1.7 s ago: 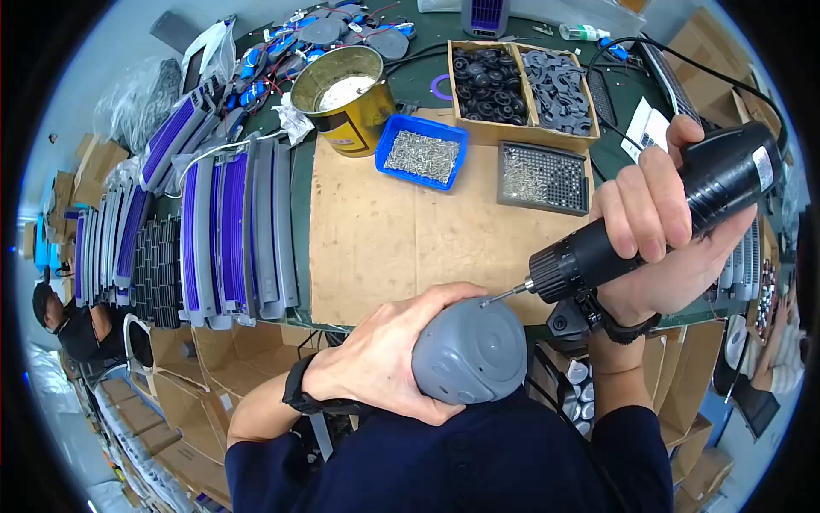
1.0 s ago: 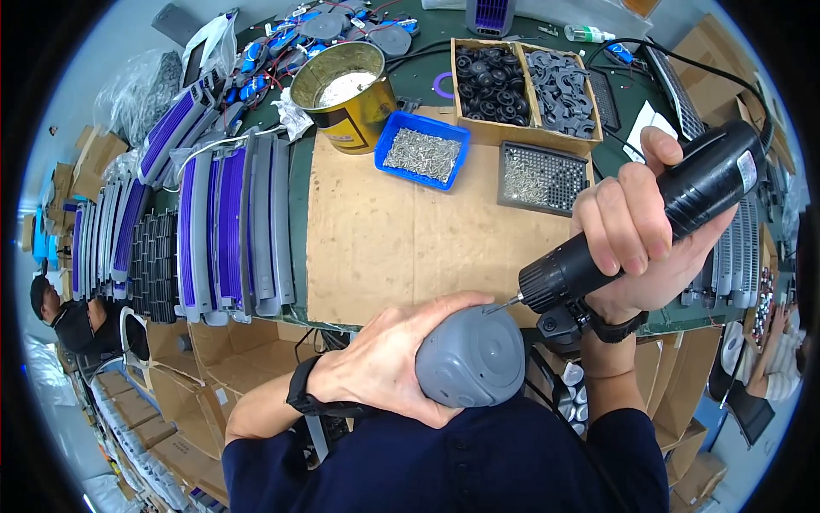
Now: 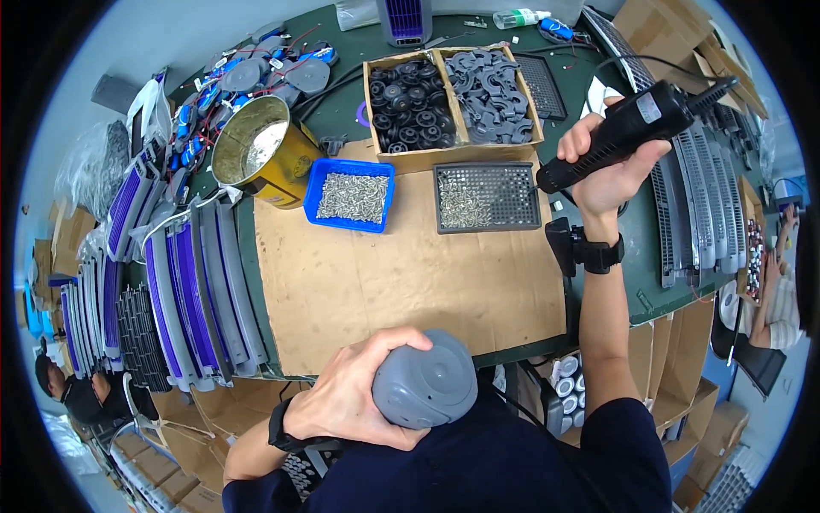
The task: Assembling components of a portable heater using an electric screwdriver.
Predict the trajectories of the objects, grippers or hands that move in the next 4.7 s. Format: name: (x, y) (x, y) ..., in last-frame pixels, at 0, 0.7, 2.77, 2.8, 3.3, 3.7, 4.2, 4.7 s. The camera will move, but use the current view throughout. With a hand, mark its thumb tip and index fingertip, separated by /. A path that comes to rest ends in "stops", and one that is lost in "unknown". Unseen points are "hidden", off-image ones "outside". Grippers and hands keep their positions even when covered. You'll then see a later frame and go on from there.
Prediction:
black electric screwdriver: (618, 136) (623, 143) (601, 257) (611, 250) (642, 206) (651, 200) (670, 225) (641, 358)
gray heater housing with fan rotor and wires: (425, 380) (416, 377) (377, 363) (373, 358) (347, 368) (348, 355) stops
left hand: (424, 425)/(428, 343) (417, 425)/(414, 337) (406, 401)/(383, 301) (403, 394)/(375, 289) (413, 284)/(403, 220) (484, 225)/(482, 217) (451, 193)/(455, 185) (394, 316)/(417, 329)
right hand: (677, 153)/(600, 100) (691, 171)/(609, 100) (739, 224)/(657, 144) (742, 226)/(663, 143) (732, 239)/(675, 139) (732, 247)/(690, 142) (749, 279)/(711, 169) (756, 400)/(742, 288)

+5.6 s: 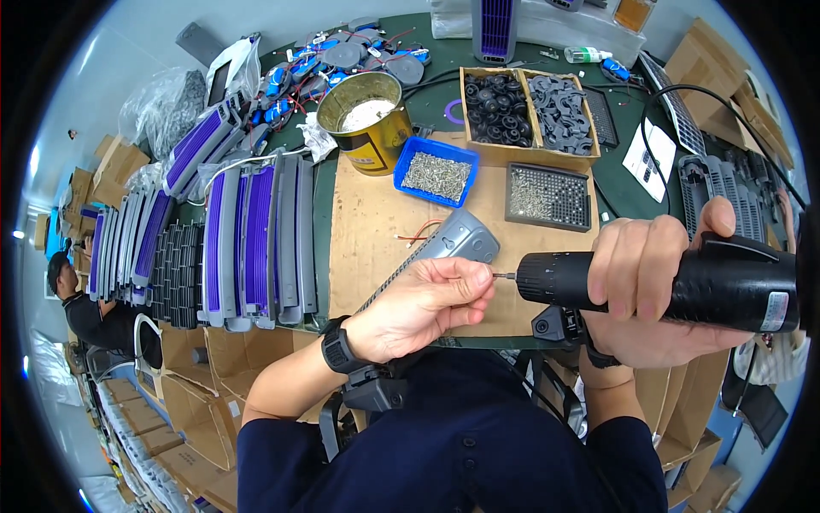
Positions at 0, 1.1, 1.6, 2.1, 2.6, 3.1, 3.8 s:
black electric screwdriver: (660, 282) (630, 231) (617, 261) (608, 278) (699, 210) (645, 234) (643, 255)
gray heater housing with fan rotor and wires: (425, 256) (448, 328) (446, 333) (447, 337) (249, 305) (415, 273) (464, 269)
left hand: (477, 270)/(490, 279) (441, 371)/(444, 275) (438, 372)/(442, 284) (441, 372)/(449, 286) (284, 358)/(199, 224) (340, 275)/(314, 234) (270, 277)/(259, 264)
right hand: (752, 348)/(715, 196) (710, 189)/(657, 139) (722, 219)/(655, 163) (715, 242)/(650, 207) (737, 195)/(705, 158) (646, 250)/(654, 214) (493, 316)/(482, 243)

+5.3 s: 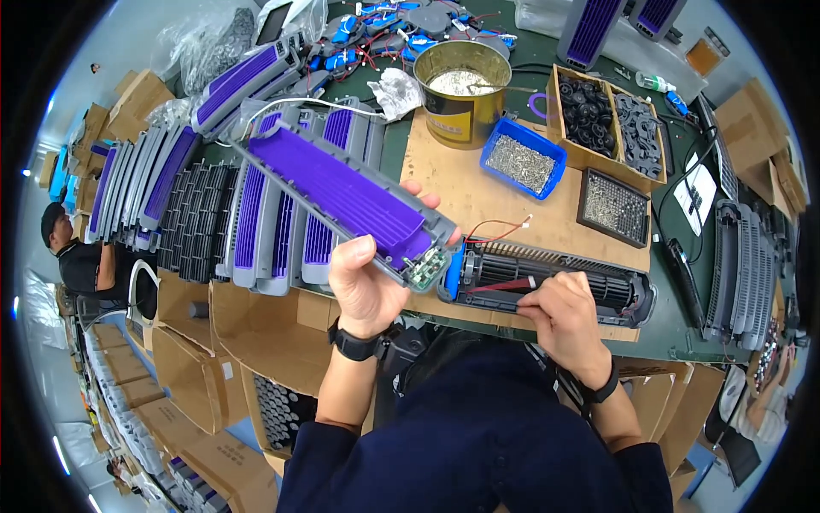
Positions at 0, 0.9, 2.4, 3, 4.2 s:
gray panel with purple grille and circuit board: (346, 199) (347, 168) (360, 151) (362, 147) (372, 126)
left hand: (373, 244)/(403, 176) (393, 239)/(420, 165) (438, 261)/(461, 177) (447, 262)/(449, 174) (481, 296)/(479, 193)
right hand: (527, 308)/(531, 306) (489, 258)/(493, 229) (495, 271)/(489, 256) (477, 281)/(459, 265) (485, 259)/(516, 231)

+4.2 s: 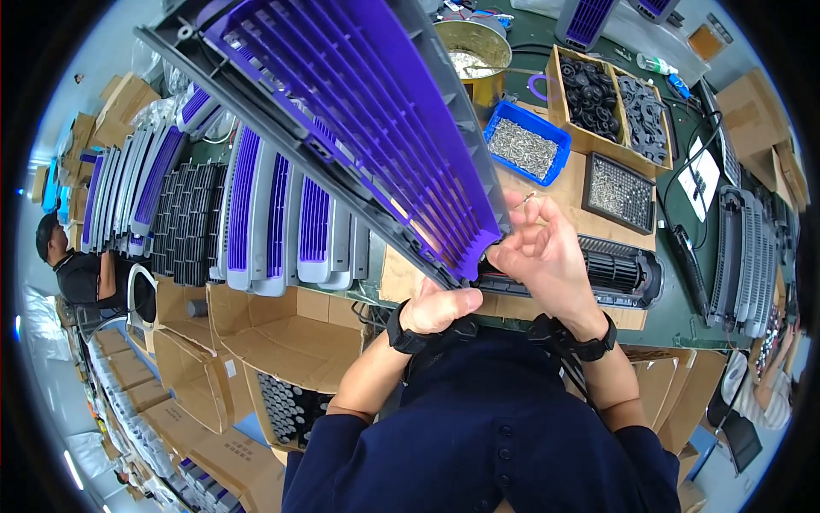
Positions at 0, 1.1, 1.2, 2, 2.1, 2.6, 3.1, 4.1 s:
gray panel with purple grille and circuit board: (365, 115) (414, 131) (410, 131) (354, 153) (356, 151) (348, 150) (338, 144) (331, 129)
left hand: (490, 296)/(484, 181) (446, 282)/(479, 176) (446, 281)/(478, 175) (418, 242)/(408, 147) (421, 245)/(409, 149) (441, 262)/(408, 151) (469, 281)/(459, 169) (497, 296)/(467, 188)
right hand: (490, 250)/(522, 220) (487, 275)/(471, 233) (486, 273)/(471, 235) (492, 275)/(482, 263) (492, 268)/(483, 255) (492, 249)/(481, 232) (485, 246)/(518, 232) (482, 244)/(517, 228)

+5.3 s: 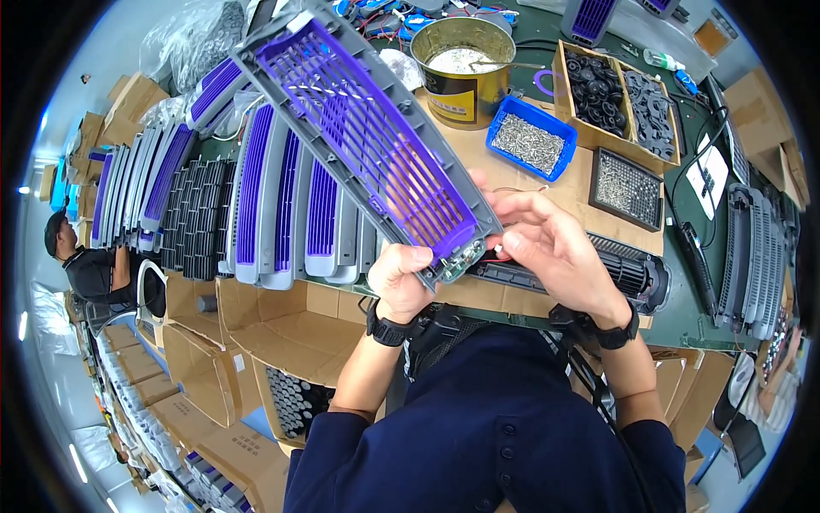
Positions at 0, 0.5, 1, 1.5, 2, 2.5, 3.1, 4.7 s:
gray panel with purple grille and circuit board: (369, 141) (361, 149) (345, 147) (326, 139) (314, 140) (369, 133) (417, 125) (362, 137)
left hand: (431, 257)/(439, 159) (427, 249)/(416, 152) (442, 262)/(424, 154) (462, 278)/(449, 166) (490, 300)/(482, 182) (430, 261)/(457, 163) (462, 265)/(446, 158) (428, 256)/(417, 182)
right hand: (502, 244)/(491, 221) (499, 252)/(497, 242) (488, 250)/(494, 240) (482, 245)/(514, 232) (484, 242)/(517, 225) (493, 249)/(493, 217) (489, 274)/(475, 234) (518, 203)/(522, 203)

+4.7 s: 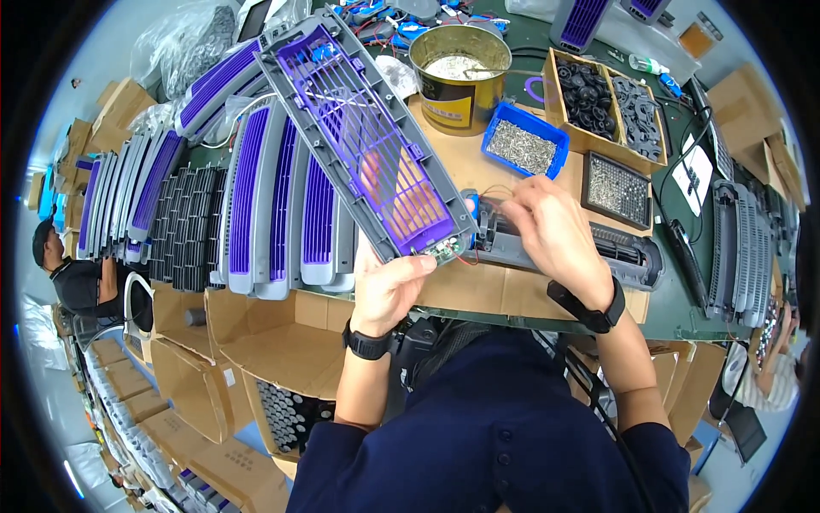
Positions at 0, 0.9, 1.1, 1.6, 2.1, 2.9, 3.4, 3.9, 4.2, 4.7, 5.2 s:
gray panel with purple grille and circuit board: (364, 141) (371, 173) (379, 180) (395, 187) (402, 170) (345, 151) (352, 142) (352, 135) (348, 134) (322, 125) (332, 134)
left hand: (432, 260)/(418, 187) (442, 255)/(427, 175) (405, 258)/(406, 175) (485, 252)/(475, 224) (479, 261)/(430, 176) (444, 252)/(421, 148) (463, 245)/(430, 148) (460, 239)/(424, 141) (469, 242)/(423, 140) (493, 271)/(470, 161) (484, 266)/(463, 158)
right hand: (516, 207)/(519, 207) (503, 233)/(512, 225) (494, 239)/(500, 235) (502, 225)/(502, 229) (527, 216)/(539, 221) (517, 209)/(520, 186) (521, 220)/(518, 190) (492, 229)/(482, 213) (488, 235)/(483, 227) (485, 240)/(504, 211) (484, 245)/(501, 209)

